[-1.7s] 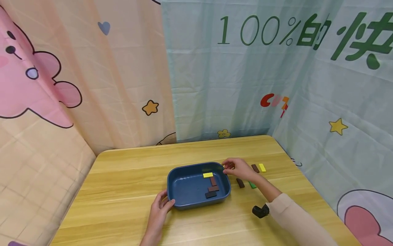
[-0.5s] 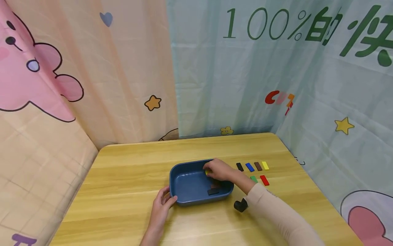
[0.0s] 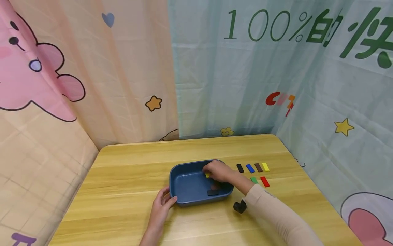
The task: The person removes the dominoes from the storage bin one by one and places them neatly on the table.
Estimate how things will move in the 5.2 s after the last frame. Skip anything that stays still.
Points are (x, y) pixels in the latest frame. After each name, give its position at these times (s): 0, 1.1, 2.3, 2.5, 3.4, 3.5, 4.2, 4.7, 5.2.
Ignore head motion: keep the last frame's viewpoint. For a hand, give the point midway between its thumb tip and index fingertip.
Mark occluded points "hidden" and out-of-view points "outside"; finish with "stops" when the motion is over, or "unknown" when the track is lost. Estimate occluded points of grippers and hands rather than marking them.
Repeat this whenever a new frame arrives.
yellow domino: (208, 175) (207, 174) (225, 163) (228, 165) (247, 169) (250, 170) (267, 178) stops
right hand: (204, 176) (201, 173) (222, 160) (226, 161) (246, 166) (249, 166) (266, 174) stops

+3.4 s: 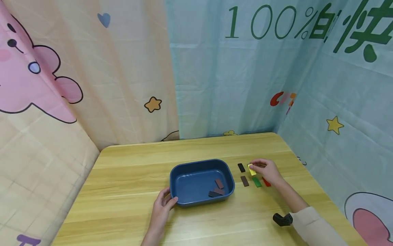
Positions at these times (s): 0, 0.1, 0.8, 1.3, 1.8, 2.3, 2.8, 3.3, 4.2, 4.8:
yellow domino: (252, 170) (255, 171) (273, 179) stops
right hand: (250, 166) (253, 166) (270, 173) (271, 177) (271, 174) (260, 164) (235, 161) (216, 166) (214, 182) (216, 186)

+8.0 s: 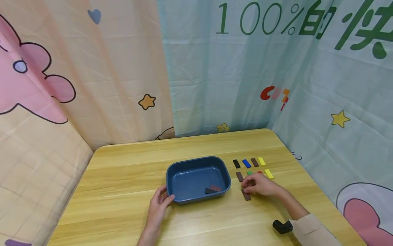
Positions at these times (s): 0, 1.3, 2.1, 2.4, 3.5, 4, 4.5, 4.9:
brown domino: (215, 188) (215, 188) (215, 188) (215, 188) (213, 186) (209, 179) (206, 176) (208, 172)
right hand: (242, 190) (223, 174) (208, 177) (206, 178) (206, 183) (207, 183) (203, 181) (205, 176)

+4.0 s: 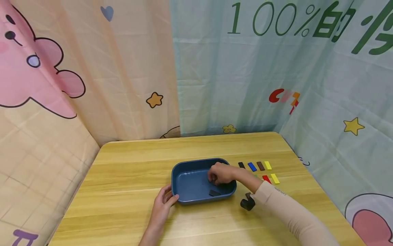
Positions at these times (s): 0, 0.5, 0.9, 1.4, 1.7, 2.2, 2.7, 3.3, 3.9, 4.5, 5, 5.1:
brown domino: (214, 181) (211, 177) (214, 174) (224, 171) (232, 173) (247, 180) (256, 188) (263, 198) stops
right hand: (211, 184) (208, 182) (210, 177) (220, 174) (229, 174) (243, 180) (252, 187) (258, 196) (259, 196) (255, 188) (238, 178) (234, 177)

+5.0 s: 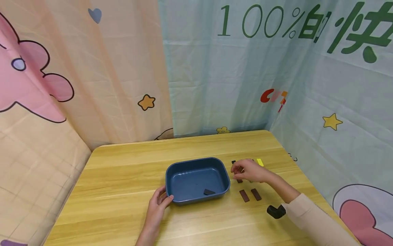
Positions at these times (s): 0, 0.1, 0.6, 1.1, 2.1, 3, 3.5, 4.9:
black domino: (209, 192) (209, 192) (209, 192) (209, 192) (204, 185) (217, 170) (231, 173) (256, 184)
right hand: (232, 176) (227, 175) (210, 174) (205, 185) (202, 187) (215, 172) (229, 172) (254, 182)

